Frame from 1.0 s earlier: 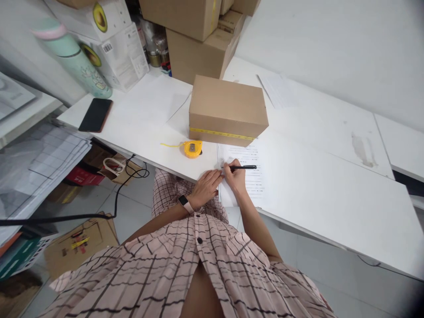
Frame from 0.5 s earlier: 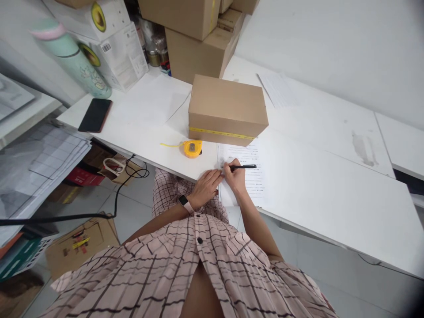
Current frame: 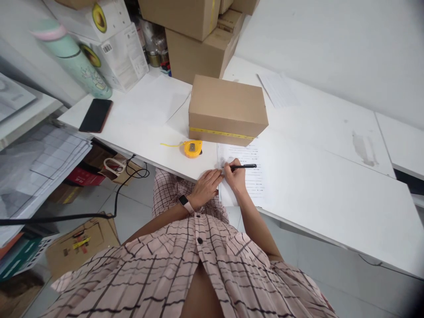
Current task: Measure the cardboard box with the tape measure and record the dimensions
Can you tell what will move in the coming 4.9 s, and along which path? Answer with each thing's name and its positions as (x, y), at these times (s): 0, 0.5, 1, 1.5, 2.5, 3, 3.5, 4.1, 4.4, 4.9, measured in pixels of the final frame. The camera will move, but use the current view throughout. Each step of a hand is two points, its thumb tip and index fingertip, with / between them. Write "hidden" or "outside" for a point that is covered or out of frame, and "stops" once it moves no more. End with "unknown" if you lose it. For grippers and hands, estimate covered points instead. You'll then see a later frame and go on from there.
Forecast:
black pen: (242, 166) (243, 166) (243, 165) (243, 165) (245, 165) (245, 172) (256, 171) stops
yellow tape measure: (193, 148) (193, 148) (193, 148) (193, 148) (193, 148) (194, 150) (214, 163) (166, 73) (173, 82) (176, 81)
left hand: (216, 187)/(224, 177) (216, 188)/(224, 177) (215, 188)/(225, 177) (216, 188)/(224, 177) (216, 188)/(224, 177) (200, 160)/(200, 149) (218, 173)/(218, 157) (170, 63)/(162, 63) (175, 72)/(168, 73) (179, 72)/(175, 75)
right hand: (226, 164)/(229, 168) (227, 163)/(231, 168) (227, 164)/(231, 168) (228, 163)/(230, 168) (231, 163)/(234, 168) (255, 168)/(249, 159) (234, 156)/(222, 159) (280, 88)/(275, 101) (259, 93)/(259, 103) (257, 95)/(258, 105)

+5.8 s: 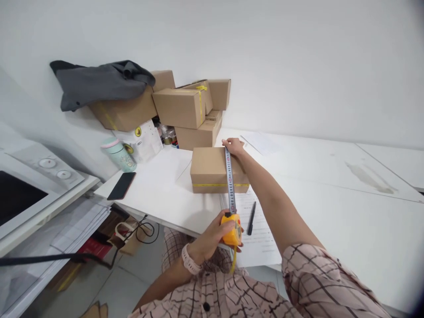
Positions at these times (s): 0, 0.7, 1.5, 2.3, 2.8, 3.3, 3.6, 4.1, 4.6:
yellow tape measure: (231, 230) (227, 226) (191, 175) (229, 232) (230, 234) (224, 235) (222, 243) (227, 269) (221, 238)
cardboard box with yellow tape stripe: (219, 170) (219, 170) (224, 165) (221, 156) (220, 156) (221, 156) (220, 171) stops
left hand: (236, 221)/(236, 219) (228, 216)/(230, 213) (198, 172)/(195, 167) (236, 231)/(233, 222) (238, 234)/(234, 223) (232, 240)/(229, 224) (229, 247)/(226, 231) unknown
right hand: (223, 141)/(224, 148) (235, 133)/(232, 142) (242, 148)/(242, 148) (237, 132)/(235, 145) (231, 136)/(235, 143) (233, 135)/(235, 142) (233, 156)/(238, 156) (288, 170)/(276, 175) (246, 225)/(246, 235)

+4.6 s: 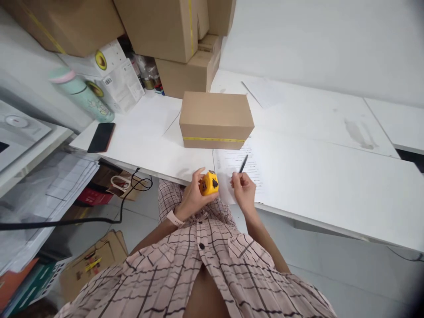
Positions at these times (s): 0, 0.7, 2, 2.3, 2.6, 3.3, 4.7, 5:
yellow tape measure: (210, 184) (192, 157) stops
left hand: (217, 194)/(204, 167) (208, 176)/(215, 166) (217, 190)/(223, 179) stops
right hand: (234, 173)/(234, 181) (244, 163)/(239, 161) (220, 164)/(224, 166) (221, 164)/(225, 168) stops

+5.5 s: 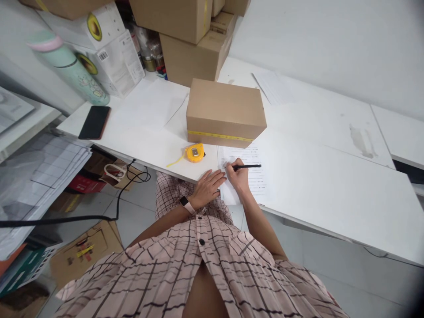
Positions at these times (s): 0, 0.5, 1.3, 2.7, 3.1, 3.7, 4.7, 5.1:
yellow tape measure: (195, 153) (195, 153) (217, 160) (175, 89) (198, 130) (225, 148) (203, 124) (221, 120)
cardboard box with yellow tape stripe: (225, 113) (225, 113) (225, 113) (225, 113) (225, 113) (225, 113) (253, 119) (271, 121)
left hand: (218, 190)/(226, 179) (218, 190)/(227, 179) (221, 170)/(219, 152) (180, 77)/(179, 84) (212, 129)/(211, 122) (243, 135)/(243, 142) (214, 119)/(207, 116) (234, 115)/(227, 113)
right hand: (228, 164)/(233, 169) (232, 162)/(235, 168) (238, 157)/(232, 155) (257, 96)/(256, 108) (274, 72)/(268, 88) (237, 79)/(237, 90) (289, 109)/(273, 111) (304, 115)/(294, 113)

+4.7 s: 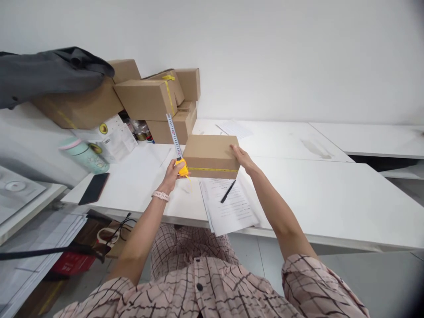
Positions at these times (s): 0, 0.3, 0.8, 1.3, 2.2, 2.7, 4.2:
yellow tape measure: (182, 168) (193, 162) (188, 150) (216, 171) (233, 195) (195, 175) (199, 173)
cardboard box with yellow tape stripe: (211, 156) (224, 154) (226, 154) (221, 149) (219, 150) (220, 152) (231, 159)
left hand: (185, 162)/(182, 162) (198, 157)/(195, 156) (193, 141)/(192, 143) (224, 166)/(219, 163) (243, 187)/(237, 185) (201, 173)/(193, 166) (206, 174)/(199, 166)
right hand: (234, 144)/(229, 147) (246, 146)/(243, 145) (238, 130)/(246, 143) (231, 121)/(231, 130) (229, 122)/(233, 135) (231, 128)/(235, 138) (262, 164)/(264, 162)

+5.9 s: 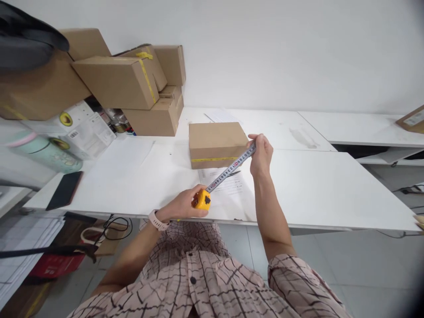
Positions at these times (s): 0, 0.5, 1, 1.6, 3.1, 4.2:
black pen: (230, 175) (225, 177) (223, 177) (219, 169) stops
yellow tape measure: (202, 201) (202, 143) (204, 135) stops
left hand: (207, 214)/(212, 193) (208, 153)/(202, 134) (202, 151)/(203, 141) (212, 199)/(210, 186) stops
right hand: (262, 132)/(247, 135) (232, 170)/(228, 167) (229, 175)/(228, 177) (215, 170)/(216, 171) (204, 174)/(208, 178) (205, 174)/(209, 177)

